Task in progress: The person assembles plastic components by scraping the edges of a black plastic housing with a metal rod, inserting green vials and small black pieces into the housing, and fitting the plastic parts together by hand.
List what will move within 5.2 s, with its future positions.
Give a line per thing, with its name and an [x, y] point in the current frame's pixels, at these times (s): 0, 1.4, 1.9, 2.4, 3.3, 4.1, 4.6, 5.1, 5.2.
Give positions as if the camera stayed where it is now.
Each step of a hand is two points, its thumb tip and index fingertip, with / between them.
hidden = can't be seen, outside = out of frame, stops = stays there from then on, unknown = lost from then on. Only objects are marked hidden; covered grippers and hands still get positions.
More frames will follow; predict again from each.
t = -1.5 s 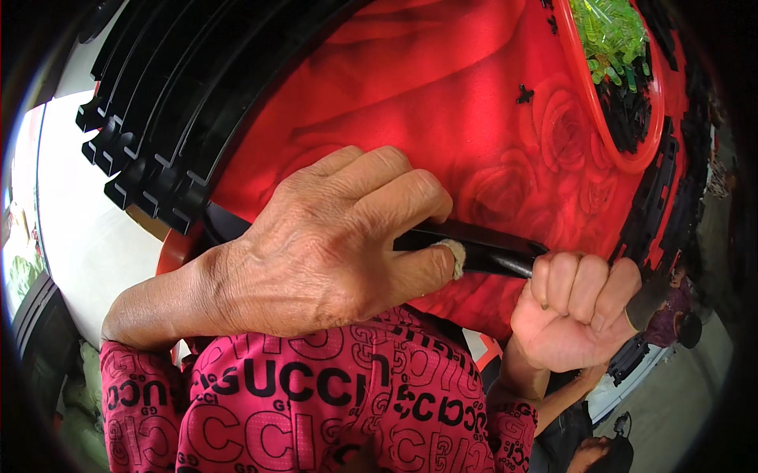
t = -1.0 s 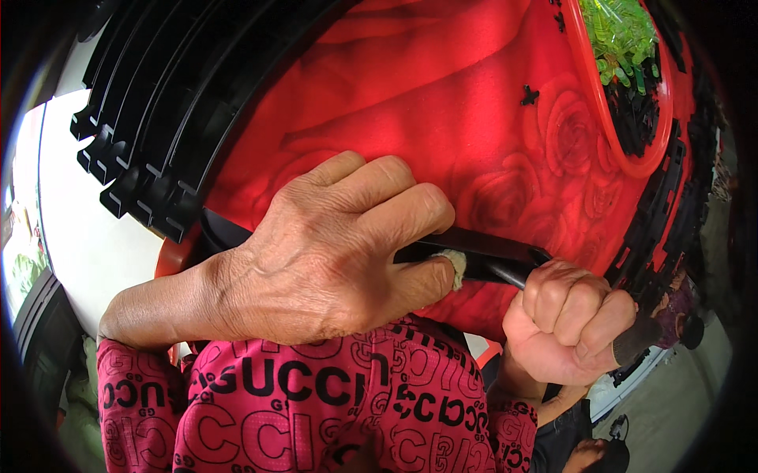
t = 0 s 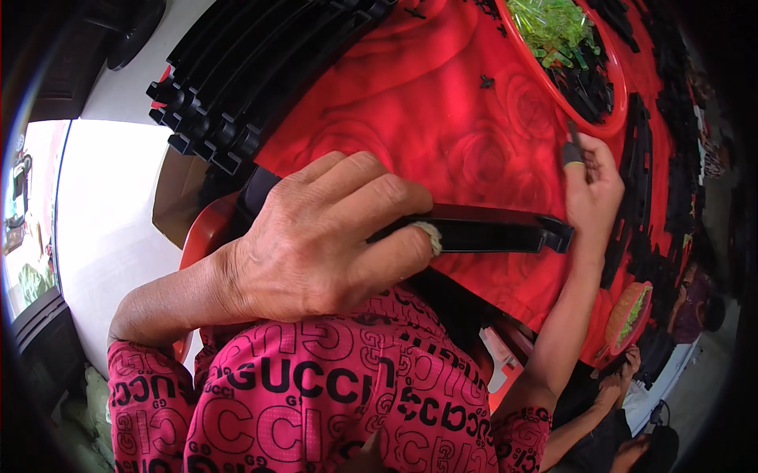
black plastic housing: [436, 228] [494, 218] [489, 230] [488, 232] [492, 238] [516, 252] [509, 240] [453, 239] [447, 240]
metal rod: [578, 148] [567, 168] stops
left hand: [404, 245]/[408, 234] [448, 267]/[473, 237] [443, 268]/[450, 253] [435, 276]/[449, 261] [444, 267]/[453, 247] [447, 298]/[479, 275] [421, 322]/[452, 262] [421, 248]/[415, 215] [422, 250]/[416, 225]
right hand: [570, 150]/[571, 137] [534, 170]/[516, 161] [515, 191]/[507, 178] [505, 210]/[498, 192] [512, 186]/[498, 181] [559, 205]/[552, 192] [618, 237]/[613, 223] [486, 289]/[513, 269] [476, 294]/[501, 270]

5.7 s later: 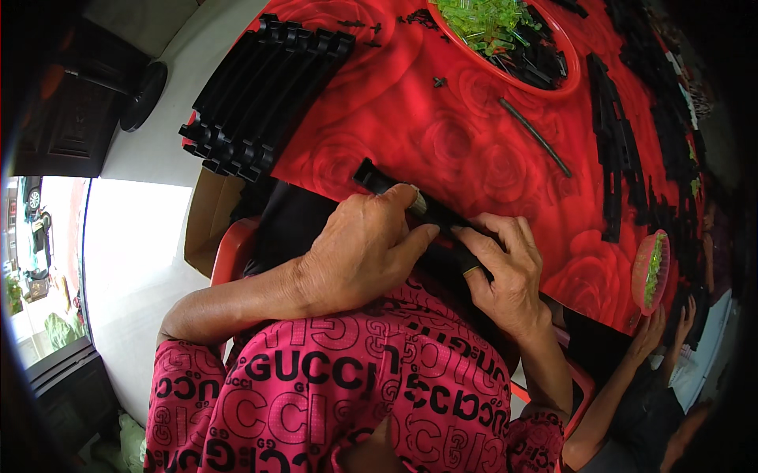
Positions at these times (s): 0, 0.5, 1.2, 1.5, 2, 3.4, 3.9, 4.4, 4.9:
black plastic housing: [436, 214] [433, 218] [451, 199] [445, 222] [433, 218] [440, 244] [444, 247] [422, 198] [226, 87]
left hand: [424, 233]/[411, 214] [418, 252]/[416, 220] [457, 219]/[443, 219] [456, 239]/[438, 209] [461, 234]/[442, 206] [466, 256]/[450, 225] [463, 262]/[448, 225] [450, 212]/[428, 178] [256, 62]/[241, 50]
right hand: [475, 259]/[459, 228] [480, 255]/[462, 228] [494, 226]/[498, 178] [457, 238]/[473, 179] [420, 255]/[436, 191] [419, 268]/[458, 201] [420, 272]/[461, 217] [430, 280]/[493, 223] [470, 236]/[467, 206]

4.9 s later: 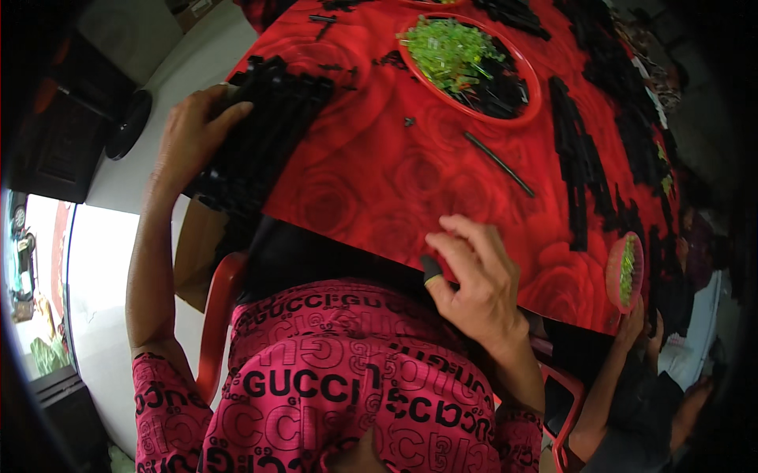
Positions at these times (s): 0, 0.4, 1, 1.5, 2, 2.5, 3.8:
black plastic housing: [219, 128] [227, 122] [202, 139] stops
black plastic housing: [576, 196] [576, 167] [523, 171] [472, 177] [452, 179] [444, 192] [416, 198]
left hand: [246, 105]/[232, 91] [243, 93]/[225, 85] [316, 160]/[330, 146] [341, 252]/[339, 234] [354, 322]/[350, 301] [406, 344]/[409, 321] [393, 226]/[407, 179]
right hand: [443, 260]/[439, 234] [576, 199]/[589, 188] [581, 246]/[586, 223] [511, 213]/[497, 188] [490, 197]/[476, 178] [491, 212]/[482, 191] [484, 87]/[475, 69]

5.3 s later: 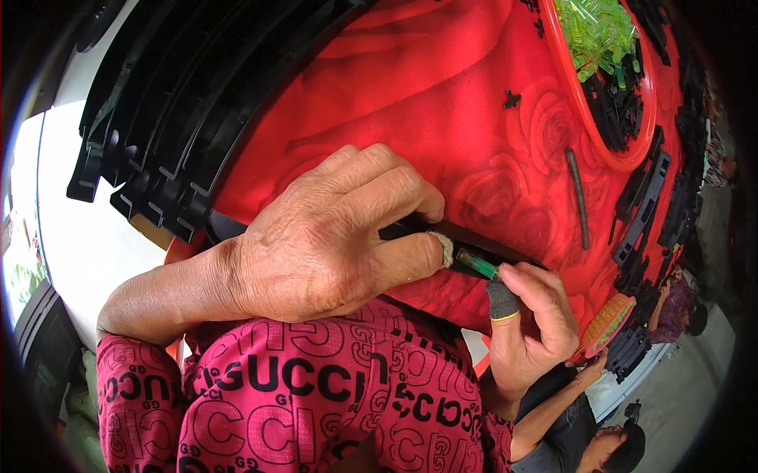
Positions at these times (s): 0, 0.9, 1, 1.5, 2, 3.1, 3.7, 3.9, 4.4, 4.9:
black plastic housing: [426, 234] [440, 239] [441, 239] [443, 242] [437, 236] [439, 234] [440, 235] [440, 235] [445, 243] [445, 252]
left hand: [412, 265]/[404, 254] [406, 278]/[429, 262] [407, 273]/[428, 255] [404, 269]/[414, 254] [405, 269]/[425, 251] [409, 264]/[427, 244] [415, 266]/[433, 252] [417, 274]/[431, 264] [420, 275]/[430, 270] [416, 287]/[432, 282]
right hand: [488, 285]/[504, 266] [481, 277]/[492, 252] [482, 278]/[495, 256] [493, 292]/[504, 266] [493, 287]/[507, 262] [493, 283]/[507, 264] [492, 279]/[506, 257] [497, 280]/[509, 260] [491, 285]/[501, 262] [486, 291]/[498, 267]

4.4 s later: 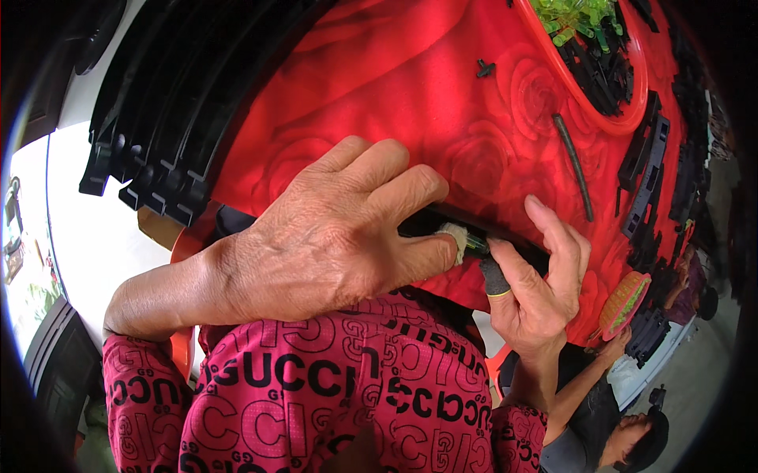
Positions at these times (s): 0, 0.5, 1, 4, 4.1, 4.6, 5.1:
black plastic housing: [432, 222] [433, 231] [423, 230] [435, 224] [445, 232] [425, 231] [435, 240]
left hand: [407, 256]/[416, 250] [404, 269]/[418, 261] [381, 267]/[394, 246] [185, 292]/[184, 285] [178, 336]/[176, 329] [199, 356]/[197, 351] [401, 246]/[444, 207]
right hand: [487, 264]/[494, 239] [481, 271]/[492, 244] [476, 279]/[482, 254] [480, 257]/[484, 244] [485, 264]/[491, 248] [479, 267]/[459, 244] [491, 272]/[466, 242]

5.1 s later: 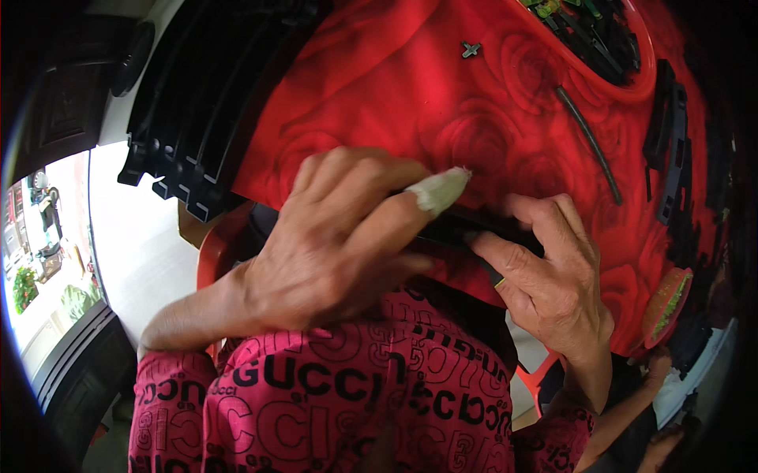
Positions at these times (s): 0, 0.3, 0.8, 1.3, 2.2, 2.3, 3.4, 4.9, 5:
black plastic housing: [444, 228] [443, 224] [460, 241] [451, 231] [470, 259] [470, 262] [449, 301] [441, 301] [436, 305]
green vial: hidden hidden hidden [474, 235] hidden hidden [471, 311] hidden hidden
left hand: [409, 235]/[443, 188] [414, 233]/[440, 209] [417, 244]/[443, 212] [407, 237]/[435, 186] [441, 272]/[456, 240] [441, 276]/[456, 243] [419, 309]/[423, 281] [418, 322]/[403, 289] [409, 330]/[396, 289]
right hand: [513, 267]/[478, 230] [493, 260]/[473, 239] [510, 273]/[502, 252] [523, 252]/[540, 209] [545, 290]/[545, 253] [546, 293]/[547, 258] [530, 336]/[531, 324] [468, 320]/[491, 295] [467, 329]/[475, 303]

